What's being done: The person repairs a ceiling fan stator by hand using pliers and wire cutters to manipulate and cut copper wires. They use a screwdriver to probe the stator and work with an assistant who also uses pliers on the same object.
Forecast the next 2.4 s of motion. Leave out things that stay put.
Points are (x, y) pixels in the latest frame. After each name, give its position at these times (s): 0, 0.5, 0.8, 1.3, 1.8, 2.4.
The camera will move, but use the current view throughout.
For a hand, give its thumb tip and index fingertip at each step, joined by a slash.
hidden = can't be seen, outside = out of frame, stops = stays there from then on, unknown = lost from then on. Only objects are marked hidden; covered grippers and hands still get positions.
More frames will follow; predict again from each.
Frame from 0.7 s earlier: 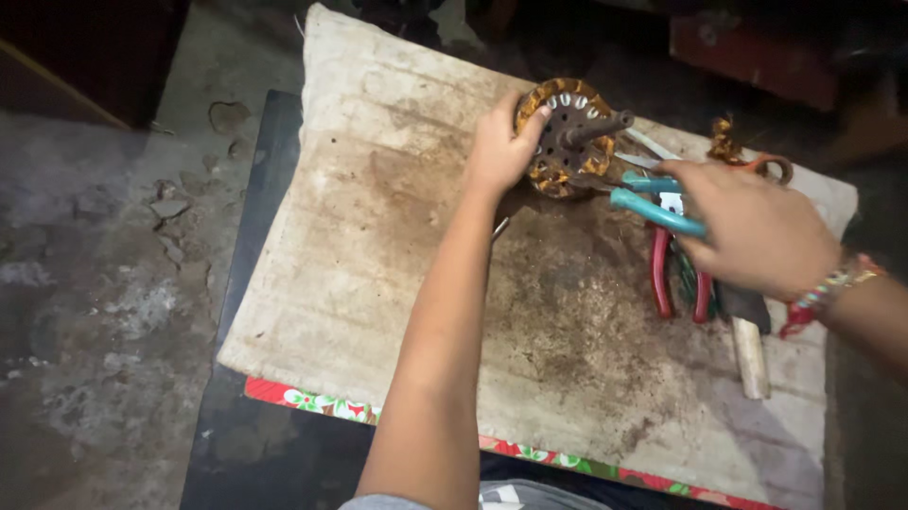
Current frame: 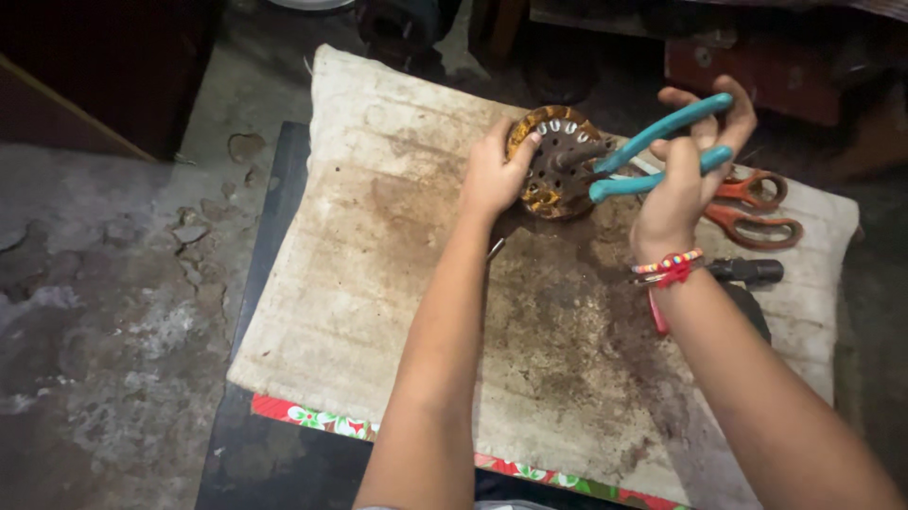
left hand: (535, 134)/(520, 130) (535, 135)/(518, 128) (529, 134)/(515, 128) (523, 127)/(504, 118) stops
right hand: (674, 138)/(733, 76) (653, 165)/(667, 97) (642, 179)/(679, 77) (677, 149)/(694, 131) (684, 141)/(701, 127) (680, 139)/(700, 133)

